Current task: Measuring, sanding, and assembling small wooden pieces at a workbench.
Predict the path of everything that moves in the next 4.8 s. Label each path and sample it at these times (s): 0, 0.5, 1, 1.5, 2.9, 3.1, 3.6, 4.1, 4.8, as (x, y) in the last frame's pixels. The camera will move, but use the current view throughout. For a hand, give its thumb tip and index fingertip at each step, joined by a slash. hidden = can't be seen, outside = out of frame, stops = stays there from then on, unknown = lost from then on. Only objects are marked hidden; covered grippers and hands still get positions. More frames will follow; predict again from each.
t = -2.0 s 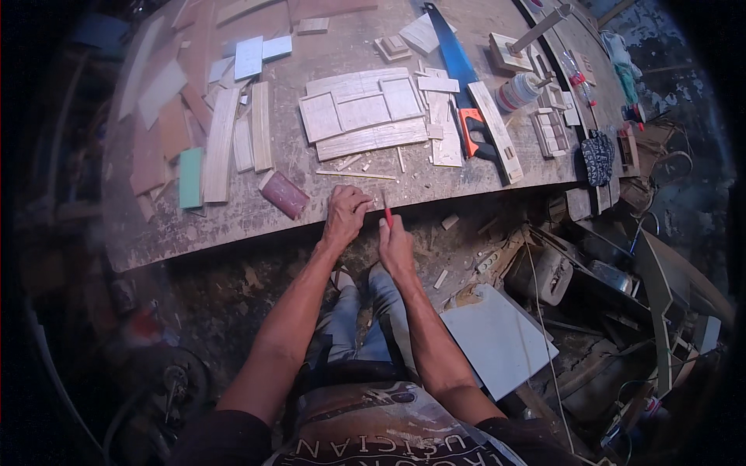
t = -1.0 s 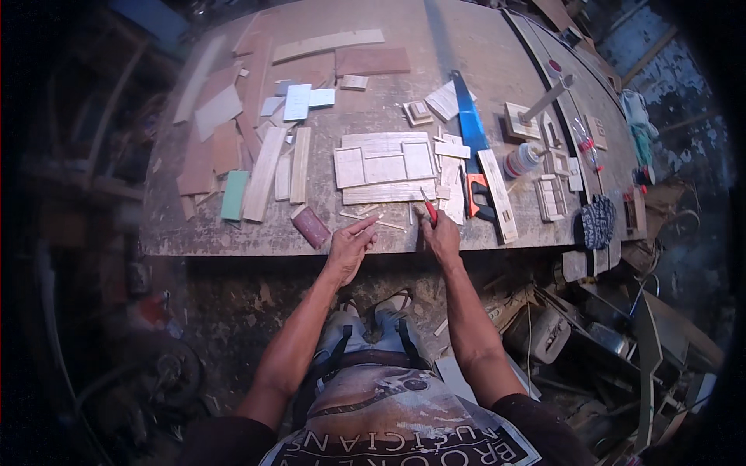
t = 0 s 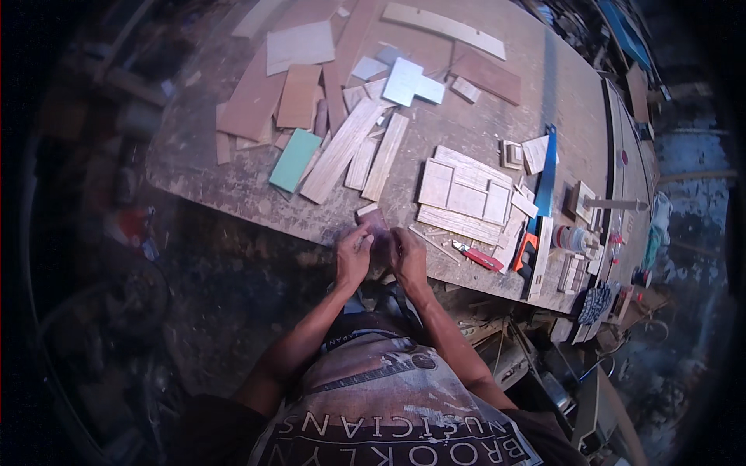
short thin wooden strip: hidden hidden hidden hidden (387, 243) (385, 226) (378, 231) (374, 223) (375, 223)
right hand: (391, 238)/(392, 233) (377, 228)/(381, 226) (376, 228)/(379, 221) (373, 221)/(379, 221) (393, 248)/(392, 242) (389, 235)/(388, 225) (376, 242)/(377, 231) (372, 240)/(374, 229) (376, 232)/(376, 222)

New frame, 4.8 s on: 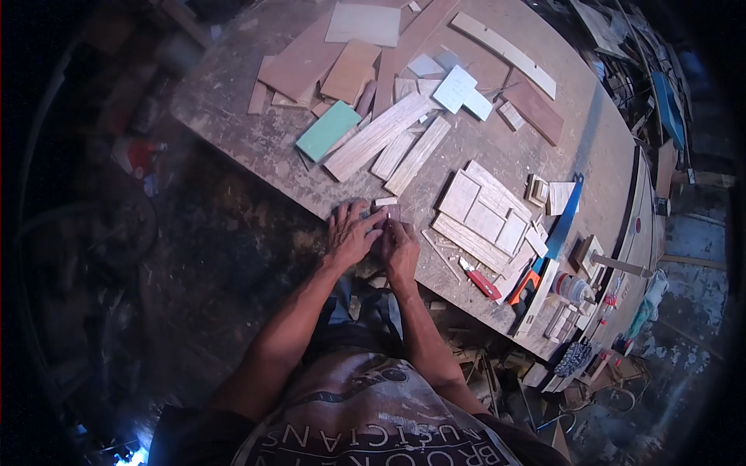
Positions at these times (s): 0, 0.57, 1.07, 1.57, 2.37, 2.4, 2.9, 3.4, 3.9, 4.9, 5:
short thin wooden strip: (389, 218) (395, 219) (393, 229) (390, 218) (401, 219) (402, 220) (409, 221) (396, 226) (394, 226) (391, 225) (397, 218)
left hand: (374, 234)/(384, 210) (376, 235)/(385, 211) (372, 237)/(384, 214) (373, 236)/(385, 211) (373, 234)/(384, 211) (373, 235)/(384, 213) (392, 228)/(393, 229) (388, 228)/(389, 220) (377, 227)/(385, 208) stops
right hand: (388, 228)/(390, 218) (391, 229)/(392, 222) (388, 231)/(390, 227) (388, 228)/(392, 218) (387, 219)/(390, 209) (388, 222)/(391, 212) (415, 221)/(415, 222) (397, 233)/(397, 225) (383, 226)/(388, 208) (387, 234)/(391, 221) (394, 227)/(398, 217)

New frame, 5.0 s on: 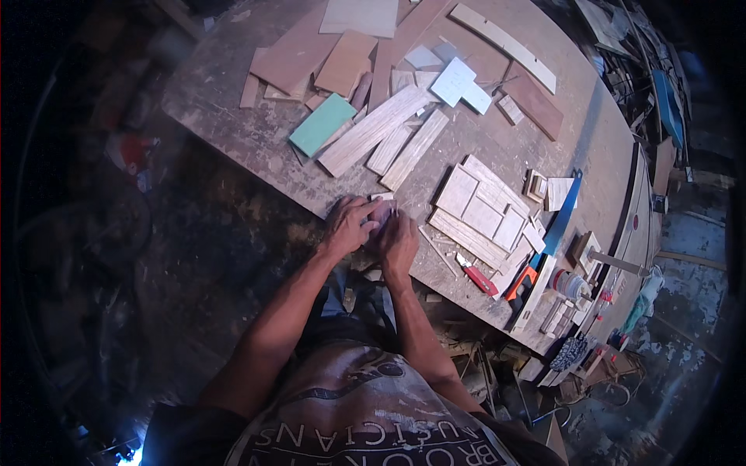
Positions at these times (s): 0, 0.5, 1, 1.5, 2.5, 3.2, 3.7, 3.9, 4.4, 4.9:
short thin wooden strip: (393, 213) (390, 213) (388, 212) hidden hidden (508, 282) (533, 301) (524, 307) (514, 267) (502, 237)
left hand: (373, 224)/(380, 200) (372, 226)/(379, 201) (371, 225)/(379, 202) (371, 228)/(378, 204) (365, 226)/(372, 202) (491, 244)/(490, 246) (516, 274)/(512, 273) (505, 284)/(501, 285) (489, 251)/(484, 246) (485, 223)/(482, 221)
right hand: (390, 222)/(394, 212) (392, 222)/(394, 218) (388, 223)/(389, 217) (382, 219)/(385, 208) (376, 239)/(381, 233) (494, 279)/(492, 265) (517, 286)/(513, 289) (509, 298)/(508, 298) (502, 270)/(499, 265) (483, 252)/(507, 216)

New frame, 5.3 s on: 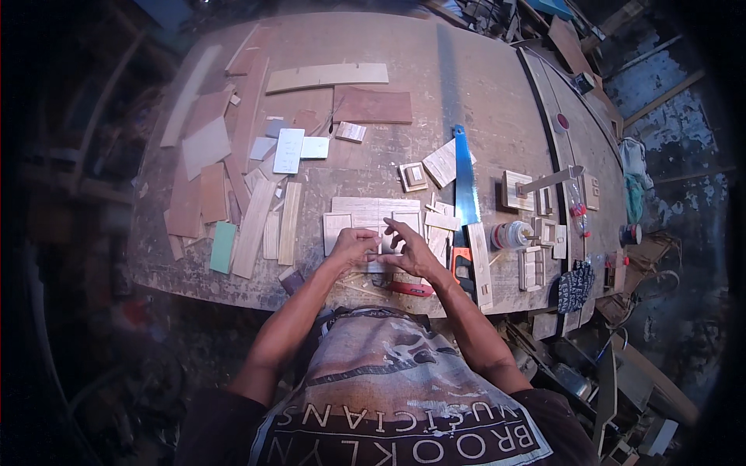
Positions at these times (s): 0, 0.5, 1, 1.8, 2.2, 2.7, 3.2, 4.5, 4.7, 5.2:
left hand: (381, 240)/(382, 240) (373, 248)/(371, 246) (375, 242)/(372, 243) (373, 241)/(372, 240) (372, 242)/(371, 239) (367, 240)/(365, 236) (306, 267)/(304, 262) (362, 246)/(363, 239) (367, 253)/(369, 243) (367, 262)/(371, 248)
right hand: (381, 257)/(385, 226) (377, 259)/(380, 252) (378, 252)/(381, 249) (387, 250)/(386, 244) (382, 249)/(380, 242) (401, 239)/(401, 234) (441, 267)/(443, 257) (411, 247)/(413, 242) (397, 245)/(397, 240) (386, 246)/(383, 241)

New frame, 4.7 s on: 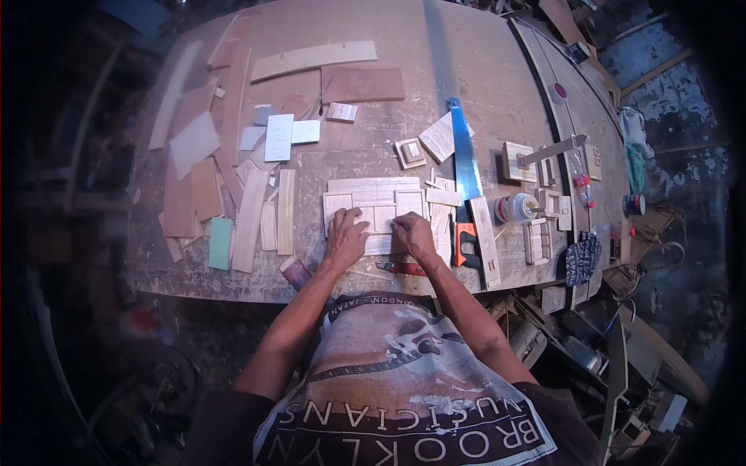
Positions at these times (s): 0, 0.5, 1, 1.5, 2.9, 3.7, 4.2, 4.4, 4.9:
short thin wooden strip: (374, 219) (374, 219) (382, 220) (363, 253) (299, 280) (292, 277) (291, 274) (292, 276) (311, 297)
maroon sanding block: (296, 274) (296, 274) (296, 274) (296, 274) (301, 268) (304, 262) (306, 258) (308, 260) (313, 269)
left hand: (366, 236)/(367, 225) (367, 245)/(370, 231) (381, 227)/(372, 224) (361, 256)/(357, 256) (304, 286)/(297, 265) (301, 273)/(299, 261) stops
right hand: (396, 225)/(396, 220) (385, 227)/(382, 222) (395, 223)/(393, 217) (373, 254)/(368, 248) (318, 288)/(314, 273) (310, 283)/(308, 271) (305, 276)/(307, 263) (306, 277)/(307, 263) (327, 298)/(328, 291)

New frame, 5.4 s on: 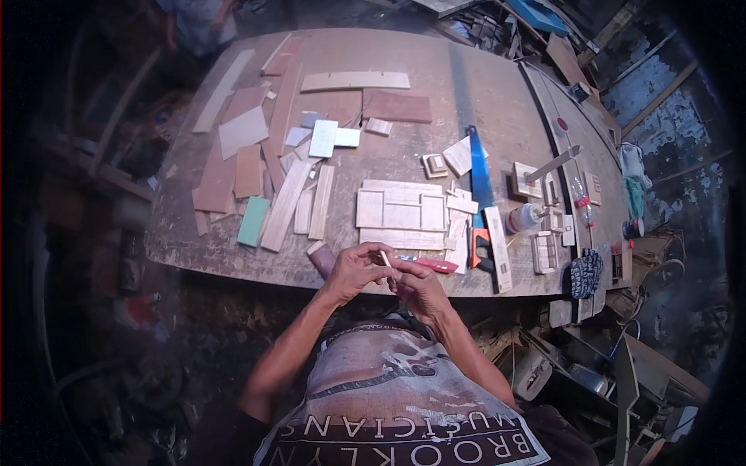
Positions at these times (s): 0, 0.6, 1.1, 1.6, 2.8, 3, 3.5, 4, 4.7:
short thin wooden strip: (386, 260) (428, 254) (488, 259) (523, 255) (523, 210) (538, 213) (538, 227) (537, 225) (538, 214)
wooden glue applicator stick: (542, 216) (542, 216) (542, 216) (542, 216) (572, 219) (592, 233) (578, 247) (576, 246) (577, 253)
left hand: (387, 265)/(390, 253) (424, 247)/(424, 248) (483, 262)/(482, 264) (524, 264)/(525, 254) (526, 209)/(523, 198) (540, 214)/(538, 203) (535, 225)/(537, 221) (533, 225)/(537, 222) (537, 216)/(539, 213)
right hand: (395, 275)/(387, 263) (435, 257)/(431, 255) (495, 257)/(491, 256) (533, 252)/(528, 253) (570, 218)/(567, 219) (605, 250)/(600, 247) (591, 274)/(592, 269) stops

